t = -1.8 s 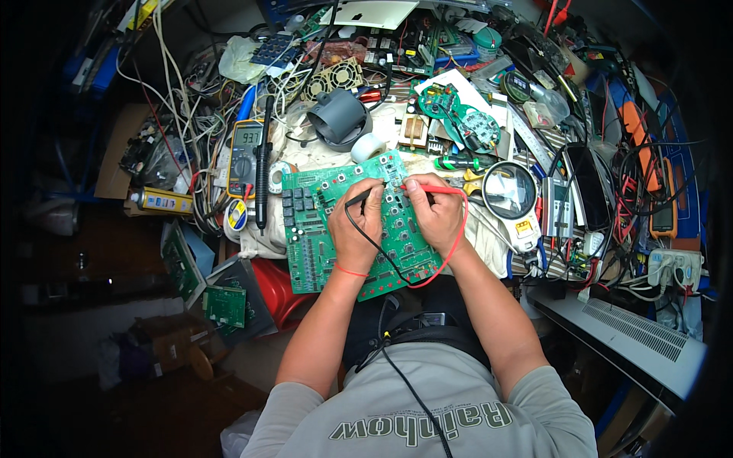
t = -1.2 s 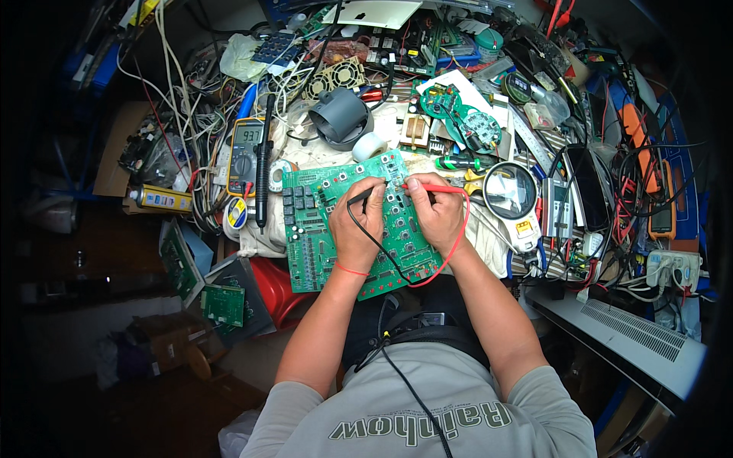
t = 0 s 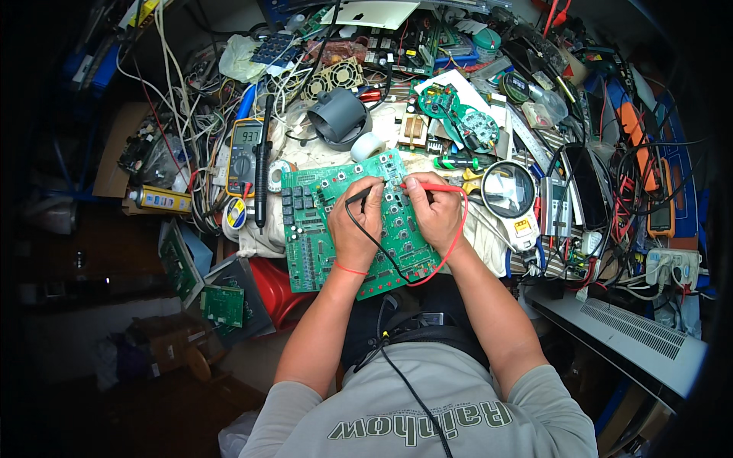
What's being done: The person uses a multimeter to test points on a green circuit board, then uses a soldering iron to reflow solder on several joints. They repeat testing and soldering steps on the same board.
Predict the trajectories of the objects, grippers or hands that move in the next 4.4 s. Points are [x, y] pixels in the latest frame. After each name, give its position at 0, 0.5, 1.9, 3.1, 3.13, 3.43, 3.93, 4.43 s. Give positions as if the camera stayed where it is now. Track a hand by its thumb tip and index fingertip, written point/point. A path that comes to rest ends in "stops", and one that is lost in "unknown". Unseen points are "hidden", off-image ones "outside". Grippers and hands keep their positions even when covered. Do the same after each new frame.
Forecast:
red multimeter probe: [433, 187] [434, 187] [444, 189] stops
right hand: [408, 182]/[406, 180] [409, 181]/[406, 180] [420, 180]/[419, 177] [428, 178]/[423, 180] stops

